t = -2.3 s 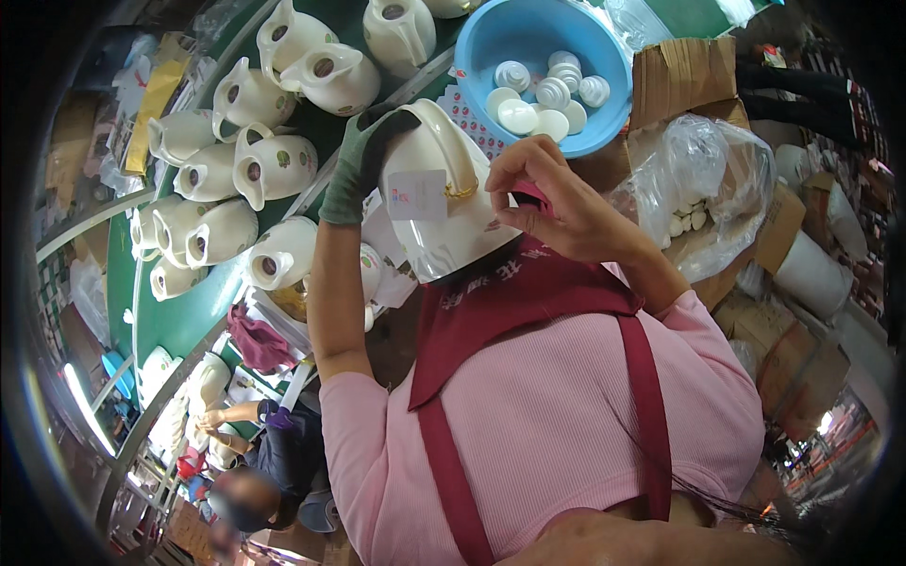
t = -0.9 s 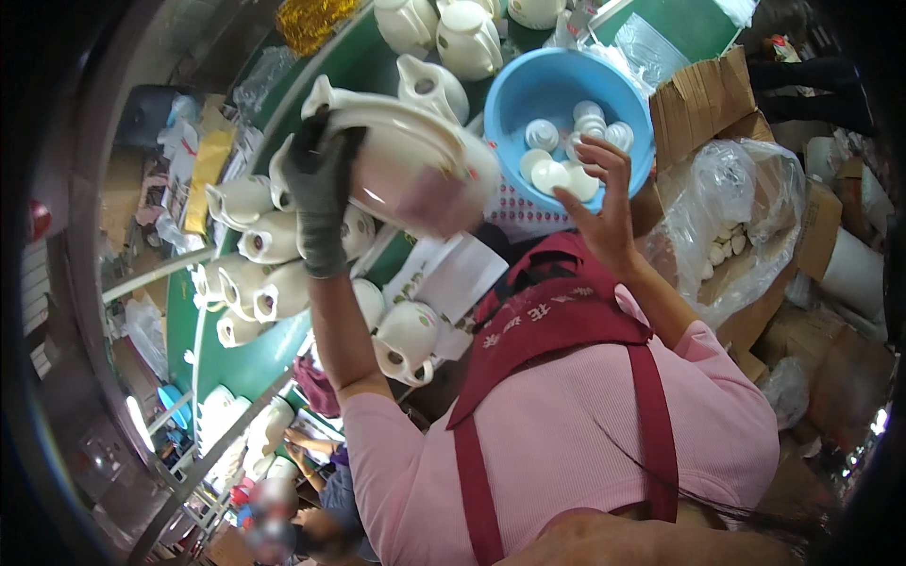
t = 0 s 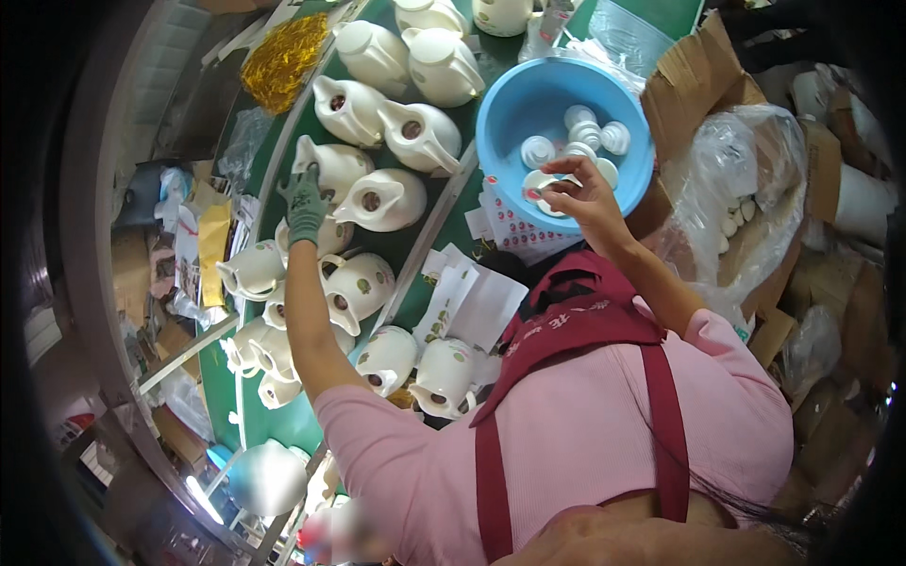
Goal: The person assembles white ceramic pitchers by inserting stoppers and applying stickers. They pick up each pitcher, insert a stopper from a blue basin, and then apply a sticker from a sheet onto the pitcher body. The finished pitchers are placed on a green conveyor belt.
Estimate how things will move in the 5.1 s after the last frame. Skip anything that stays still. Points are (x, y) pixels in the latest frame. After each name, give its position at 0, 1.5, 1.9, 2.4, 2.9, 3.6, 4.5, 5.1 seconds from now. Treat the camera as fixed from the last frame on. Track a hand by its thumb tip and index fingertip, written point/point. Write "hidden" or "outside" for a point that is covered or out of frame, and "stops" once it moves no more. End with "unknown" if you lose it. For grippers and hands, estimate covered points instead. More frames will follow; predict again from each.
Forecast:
white pitcher: (382, 200) (382, 200) (382, 200) (382, 200) (382, 200) (382, 200) (382, 200) (396, 181)
white pitcher: (334, 170) (510, 294) (507, 291) (463, 301) (308, 141) (328, 143) stops
white sticker sheet: (484, 306) (484, 306) (484, 306) (484, 306) (484, 306) (483, 273) (487, 304) (484, 281)
left hand: (330, 194)/(314, 163) (458, 243)/(473, 220) (457, 242)/(472, 217) (401, 265)/(400, 241) (312, 134)/(291, 131) (438, 293)/(421, 274) (455, 303)/(431, 280) (376, 209)/(376, 175)
right hand: (550, 196)/(553, 167) (530, 352)/(483, 355) (521, 348)/(478, 350) (518, 254)/(513, 210) (551, 190)/(549, 171) (503, 251)/(492, 254) (467, 284)/(465, 275) (494, 244)/(492, 246)

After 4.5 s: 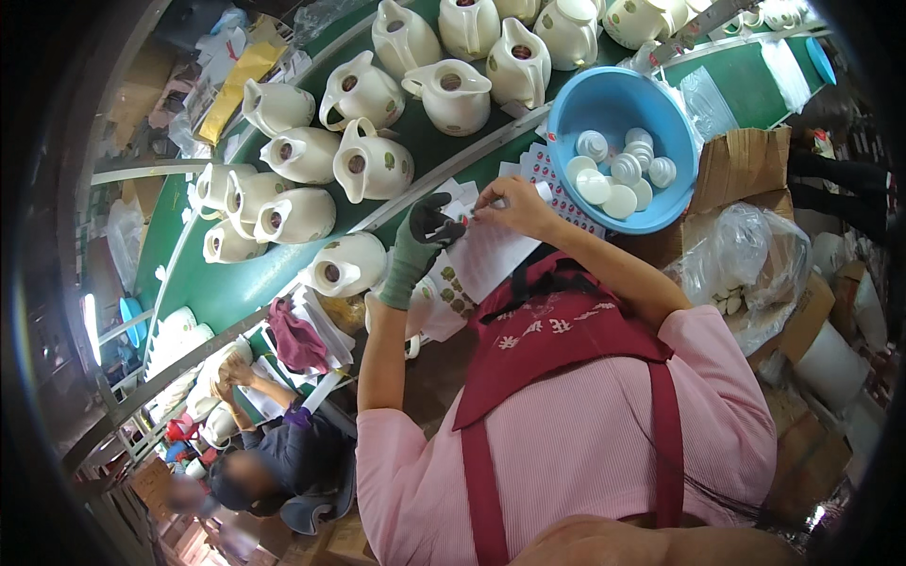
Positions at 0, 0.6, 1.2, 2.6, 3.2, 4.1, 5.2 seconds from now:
white pitcher: (453, 96) (456, 97) (455, 208) (519, 234) (458, 105) (469, 81) (469, 81)
white sticker sheet: (488, 248) (499, 222) hidden hidden (505, 221) stops
white round stopper: (592, 146) (592, 146) (592, 146) (592, 146) (592, 146) (590, 145) (465, 58)
left hand: (459, 229)/(445, 198) (425, 110)/(446, 78) (414, 144)/(437, 136) (506, 176)/(527, 169) (484, 88)/(456, 65) (593, 169)/(582, 152) (589, 168)/(588, 141)
right hand: (481, 216)/(482, 207) (528, 186)/(524, 190) (567, 196)/(559, 200) (559, 265)/(560, 255) (622, 179)/(645, 152) (610, 187)/(614, 162) (620, 145)/(635, 131)

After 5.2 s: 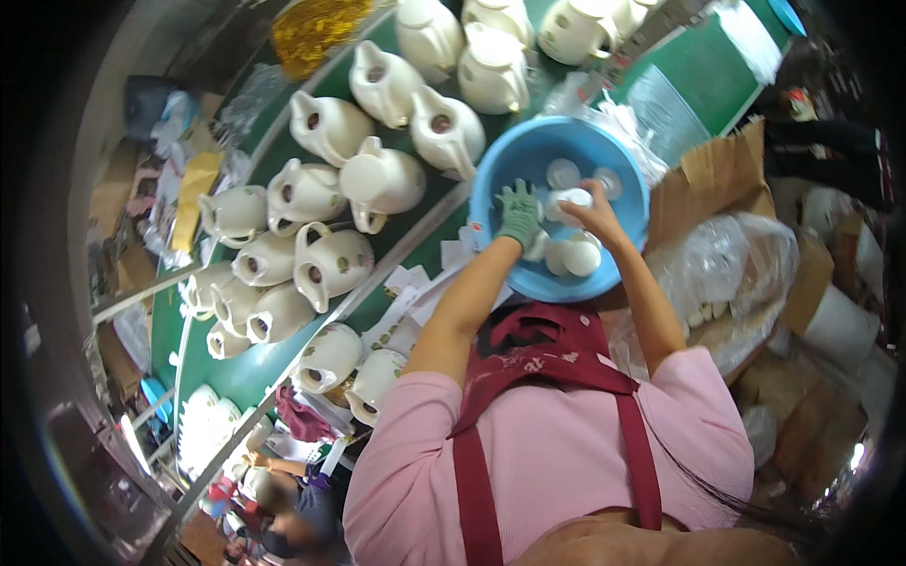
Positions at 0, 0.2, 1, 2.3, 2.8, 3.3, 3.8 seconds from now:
white sticker sheet: (454, 302) (454, 302) (454, 302) (454, 302) (440, 342) (446, 365) (450, 350)
white round stopper: (571, 205) (533, 152) (453, 107) stops
white round stopper: (534, 243) (531, 240) (316, 102) (300, 119) stops
left hand: (537, 222)/(533, 191) (535, 242)/(525, 204) (318, 123)/(304, 99) (322, 220)/(289, 202) (413, 356)/(395, 331) (403, 364)/(393, 342) (397, 346)/(393, 328)
right hand: (562, 202)/(580, 176) (522, 165)/(542, 128) (554, 187)/(564, 159) (466, 275)/(457, 266) (453, 335)/(437, 314) (408, 358)/(396, 347) (413, 351)/(406, 350)

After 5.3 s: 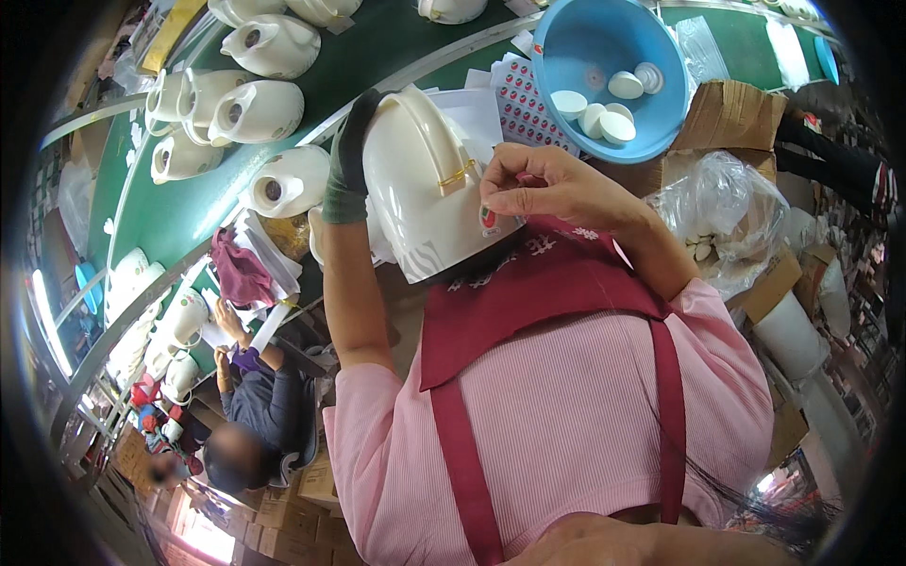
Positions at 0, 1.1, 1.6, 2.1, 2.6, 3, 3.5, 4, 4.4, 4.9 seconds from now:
white pitcher: (436, 187) (407, 124) (364, 33) stops
white pitcher: (323, 8) (323, 8) outside outside (417, 136) (450, 169) (447, 173) (376, 74) outside outside
white sticker sheet: (467, 116) (467, 116) (467, 116) (448, 112) (453, 118) stops
white round stopper: (626, 85) (626, 85) (626, 85) (626, 85) (626, 85) (626, 85) (626, 85) (626, 85) (613, 90) (499, 55)
left hand: (364, 112)/(375, 96) (377, 68)/(366, 49) (310, 13)/outside outside (369, 76)/(372, 58) (415, 112)/(426, 81) (413, 125)/(425, 97) (324, 35)/(320, 20) outside (488, 59)/(475, 7)
right hand: (494, 202)/(486, 203) (504, 114)/(528, 59) (520, 89)/(525, 75) (497, 78)/(500, 60) (483, 93)/(472, 82) (494, 186)/(491, 155) (488, 191)/(491, 166) (566, 92)/(589, 70) (603, 99)/(615, 77) (528, 55)/(527, 55)

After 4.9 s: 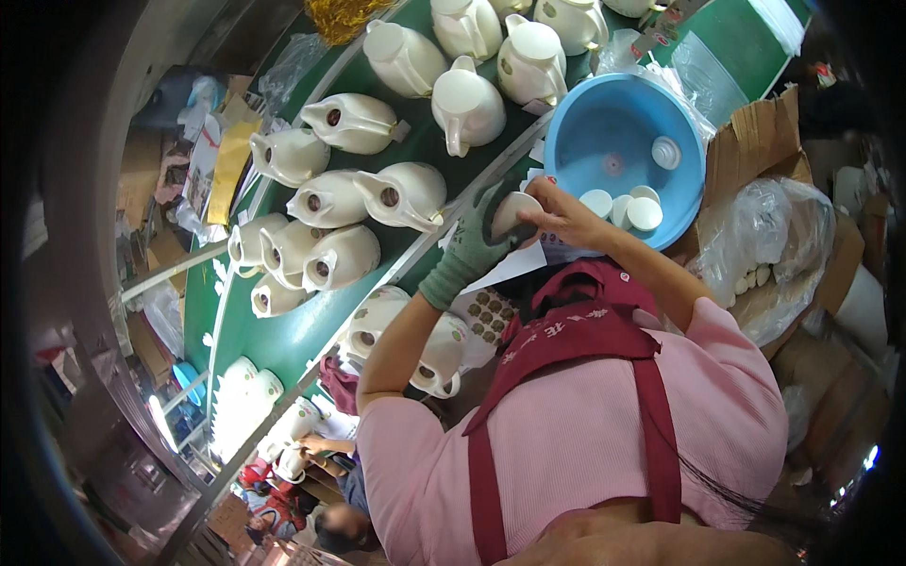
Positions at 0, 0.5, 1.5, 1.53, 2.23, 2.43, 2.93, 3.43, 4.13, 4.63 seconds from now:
white pitcher: (469, 109) (469, 109) (469, 109) (469, 109) (535, 55) (531, 63) (534, 63) (535, 61) (539, 62) (561, 47)
white pitcher: (403, 194) (403, 194) (403, 194) (403, 194) (403, 194) (403, 194) (403, 194) (403, 194) (403, 194) (480, 101)
white round stopper: (514, 216) (365, 188) (465, 89) stops
white round stopper: (665, 153) (667, 170) hidden hidden (398, 32) stops
left hand: (507, 218)/(481, 170) (365, 176)/(335, 167) (316, 188)/(292, 181) (331, 196)/(307, 186) (522, 67)/(505, 23) (536, 65)/(538, 19) (541, 64)/(522, 20) (524, 54)/outside (527, 66)/(536, 30) (472, 114)/(477, 61)
right hand: (541, 196)/(543, 188) (662, 176)/(660, 151) (332, 123)/(331, 90) (319, 125)/(313, 92) (543, 79)/(565, 56) (533, 83)/(551, 68) (535, 89)/(549, 81) (530, 89)/(548, 81) (533, 91)/(544, 78) (490, 126)/(506, 108)

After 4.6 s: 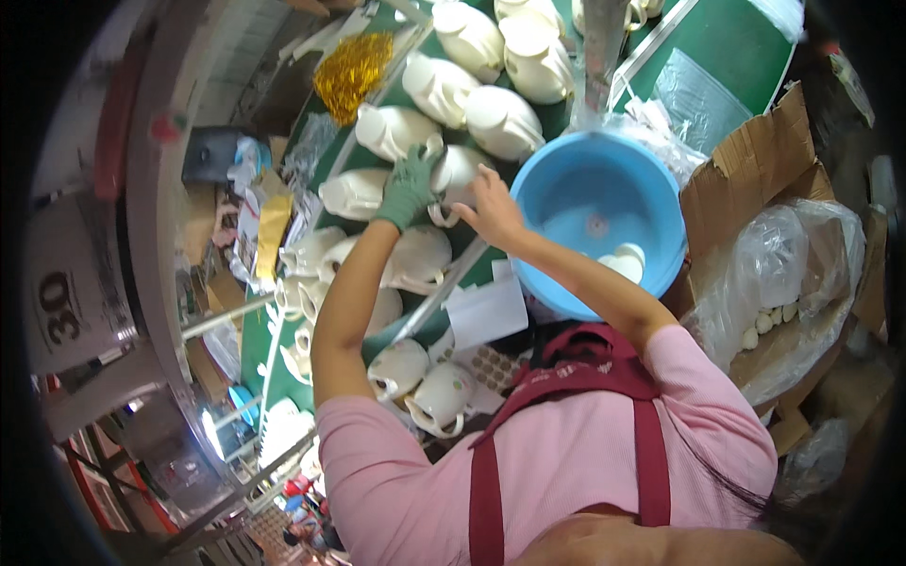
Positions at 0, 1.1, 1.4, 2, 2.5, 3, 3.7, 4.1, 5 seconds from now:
white pitcher: (440, 89) (440, 89) (440, 89) (440, 89) (440, 89) (444, 75) (446, 74) (450, 68) (439, 69)
white pitcher: (457, 177) (463, 159) (456, 173) (468, 168) (449, 182) (455, 175) stops
left hand: (444, 196)/(441, 145) (467, 177)/(429, 118) (436, 175)/(404, 127) (443, 197)/(461, 166) (433, 178)/(433, 135) (444, 80)/(419, 55) (433, 84)/(417, 42) (454, 66)/(444, 36) (431, 83)/(407, 47)
right hand: (456, 209)/(472, 187) (462, 214)/(501, 161) (448, 215)/(452, 201) (466, 217)/(475, 199) (462, 193)/(471, 185) (449, 108)/(459, 92) (455, 101)/(458, 98) (458, 97)/(461, 94) (463, 96)/(469, 86)

